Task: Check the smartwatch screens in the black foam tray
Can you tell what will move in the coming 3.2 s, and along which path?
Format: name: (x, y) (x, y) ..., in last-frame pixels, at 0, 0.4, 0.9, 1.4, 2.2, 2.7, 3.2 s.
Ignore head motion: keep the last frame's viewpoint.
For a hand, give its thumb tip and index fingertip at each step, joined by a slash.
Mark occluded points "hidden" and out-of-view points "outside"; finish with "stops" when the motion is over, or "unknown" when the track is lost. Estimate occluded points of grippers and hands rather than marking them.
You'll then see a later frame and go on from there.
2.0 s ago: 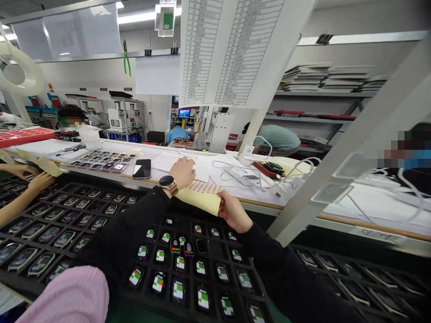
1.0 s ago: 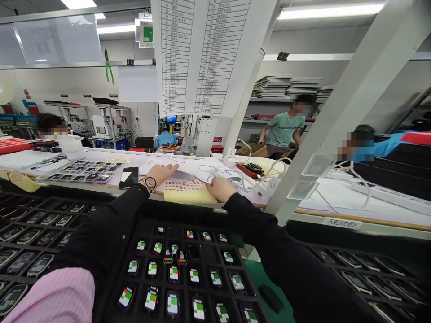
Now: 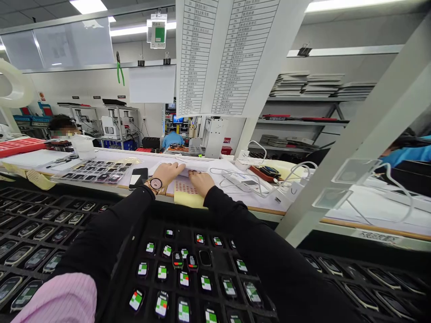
folded white paper with handwriting: (186, 174) (207, 189) (243, 220) (223, 196) (162, 173) (165, 170) (156, 177)
black-screen smartphone: (139, 177) (139, 177) (139, 177) (142, 179) (135, 159) (120, 169) (131, 173)
left hand: (174, 170)/(181, 167) (176, 171)/(183, 169) (177, 183)/(178, 180) (145, 191)/(145, 180) (131, 170)/(129, 159) (112, 187)/(112, 172) (122, 190)/(122, 175)
right hand: (191, 179)/(191, 176) (227, 177)/(221, 173) (272, 204)/(265, 199) (247, 185)/(242, 184) (165, 176)/(170, 171) (171, 180)/(172, 175) (168, 186)/(163, 181)

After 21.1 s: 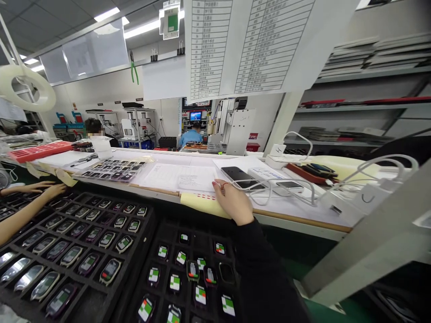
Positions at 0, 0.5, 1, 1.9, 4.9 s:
right hand: (215, 185)/(216, 183) (219, 186)/(216, 180) (220, 264)/(209, 250) (232, 291)/(222, 276) (144, 276)/(117, 269)

